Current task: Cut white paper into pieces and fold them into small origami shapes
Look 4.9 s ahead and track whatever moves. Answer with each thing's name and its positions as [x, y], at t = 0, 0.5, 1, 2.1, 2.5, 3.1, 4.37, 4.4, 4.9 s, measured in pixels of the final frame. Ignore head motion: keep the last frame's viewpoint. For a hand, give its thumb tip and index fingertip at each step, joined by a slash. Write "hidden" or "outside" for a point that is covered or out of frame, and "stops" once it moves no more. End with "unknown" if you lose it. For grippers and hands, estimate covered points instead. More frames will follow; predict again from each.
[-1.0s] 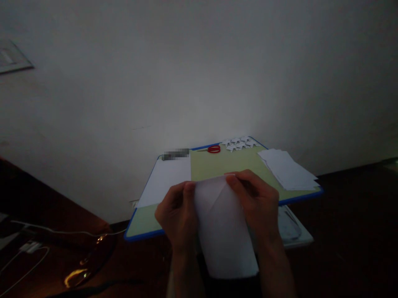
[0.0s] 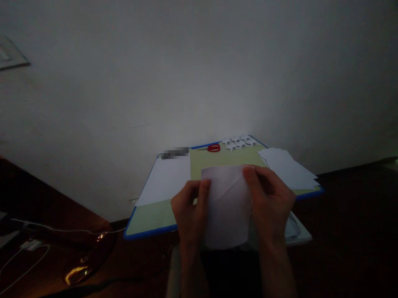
folded white paper sheet: [227, 207] [226, 211] [224, 217] [218, 190] [223, 178] [222, 183] [224, 174] [223, 174] [205, 177]
left hand: [205, 180]/[208, 188] [202, 177]/[204, 189] [189, 174]/[193, 197] [200, 179]/[201, 187] [204, 180]/[203, 195] [200, 179]/[198, 198] [207, 187]/[203, 176] [206, 187]/[203, 176] [183, 169]/[202, 159]
right hand: [246, 169]/[244, 171] [241, 169]/[239, 172] [231, 173]/[229, 176] [225, 176]/[227, 171] [231, 172]/[233, 173] [231, 172]/[235, 171] [239, 175]/[237, 173] [241, 175]/[239, 173] [231, 178]/[225, 173]

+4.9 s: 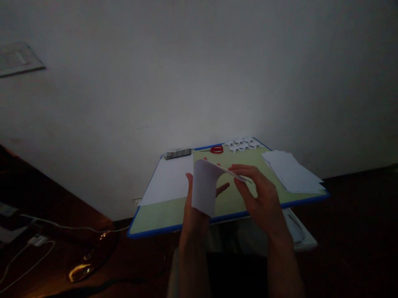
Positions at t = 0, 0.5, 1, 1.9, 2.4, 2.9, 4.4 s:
folded white paper sheet: [210, 178] [204, 179] [223, 193] [229, 193] [230, 194] [234, 199] [223, 195]
left hand: [189, 170]/[207, 160] [190, 178]/[204, 171] [221, 185]/[204, 169] [225, 182]/[209, 175] [226, 183]/[210, 175] [212, 181]/[211, 180] [193, 181]/[197, 186]
right hand: [235, 179]/[230, 174] [217, 196]/[211, 184] [235, 179]/[235, 168] [244, 176]/[245, 175] [246, 177]/[245, 178] [248, 176]/[245, 178] [239, 175]/[236, 179]

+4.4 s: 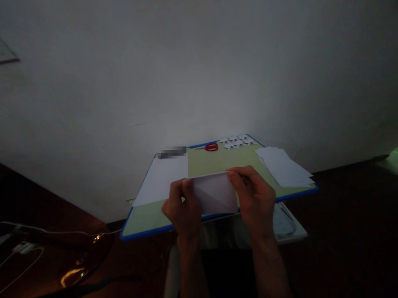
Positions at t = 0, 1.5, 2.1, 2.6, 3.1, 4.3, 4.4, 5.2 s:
folded white paper sheet: [215, 194] [223, 186] [208, 174] [217, 196] [218, 198] [219, 202] [219, 201] [219, 197]
left hand: [185, 180]/[189, 185] [204, 176]/[207, 190] [186, 173]/[193, 191] [198, 182]/[194, 172] [198, 186]/[194, 184] [200, 189]/[200, 190] [199, 190]/[200, 191] [193, 188]/[190, 189]
right hand: [230, 173]/[228, 176] [246, 167]/[244, 169] [223, 177]/[229, 159] [225, 187]/[220, 173] [227, 185]/[228, 167] [224, 196]/[229, 189] [223, 199]/[228, 195] [237, 182]/[232, 184]

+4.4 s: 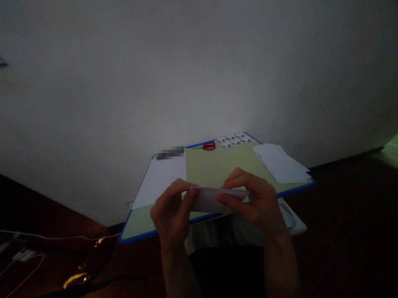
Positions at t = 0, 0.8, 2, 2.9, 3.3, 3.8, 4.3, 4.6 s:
folded white paper sheet: [215, 200] [214, 197] [207, 218] [208, 200] [211, 198] [217, 207] [221, 206] [229, 201]
left hand: [195, 191]/[195, 191] [188, 189]/[185, 190] [191, 192]/[190, 200] [186, 182]/[184, 187] [189, 184]/[187, 188] [218, 198]/[220, 200] [206, 202]/[210, 204] [199, 200]/[204, 204]
right hand: [219, 198]/[224, 195] [232, 181]/[227, 183] [221, 200]/[226, 208] [234, 175]/[233, 173] [231, 179]/[234, 185] [222, 199]/[222, 201] [231, 195]/[232, 198] [245, 187]/[247, 190]

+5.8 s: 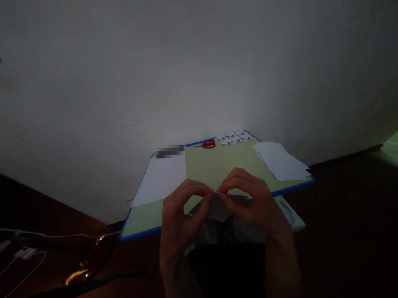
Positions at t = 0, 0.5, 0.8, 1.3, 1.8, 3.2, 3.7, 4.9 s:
folded white paper sheet: [218, 206] [220, 212] [218, 211] [192, 208] [212, 176] [217, 177] [214, 179] [226, 210]
left hand: [209, 193]/[212, 197] [211, 198]/[213, 202] [201, 199]/[202, 202] [161, 195]/[159, 198] [192, 179]/[177, 163] [197, 202]/[184, 161] [170, 187]/[186, 165] [221, 189]/[219, 190]
right hand: [220, 195]/[221, 198] [221, 197]/[224, 203] [236, 197]/[237, 203] [247, 186]/[245, 171] [229, 173]/[230, 176] [235, 172]/[235, 169] [245, 164]/[250, 151] [228, 180]/[238, 150]

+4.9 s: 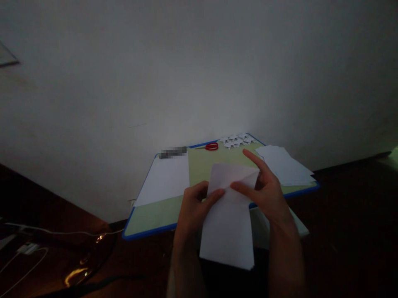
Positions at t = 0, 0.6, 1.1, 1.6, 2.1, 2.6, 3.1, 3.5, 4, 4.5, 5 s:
folded white paper sheet: [229, 212] [228, 226] [231, 215] [230, 218] [233, 214] [228, 218] [233, 220] [239, 215] [222, 215] [232, 190] [224, 189]
left hand: [224, 191]/[222, 192] [217, 185]/[216, 180] [217, 185]/[216, 184] [211, 182]/[211, 193] [215, 183]/[215, 183] [190, 175]/[209, 176] [217, 187]/[213, 175] [207, 192]/[214, 175] [220, 196]/[210, 176] [206, 184]/[209, 170] [218, 187]/[213, 171]
right hand: [232, 182]/[242, 153] [237, 189]/[230, 186] [230, 187]/[232, 167] [232, 178]/[231, 174] [229, 176]/[234, 172] [239, 182]/[229, 183] [233, 182]/[226, 178] [240, 184]/[230, 182] [233, 198]/[226, 181] [226, 187]/[224, 164] [221, 184]/[222, 168]

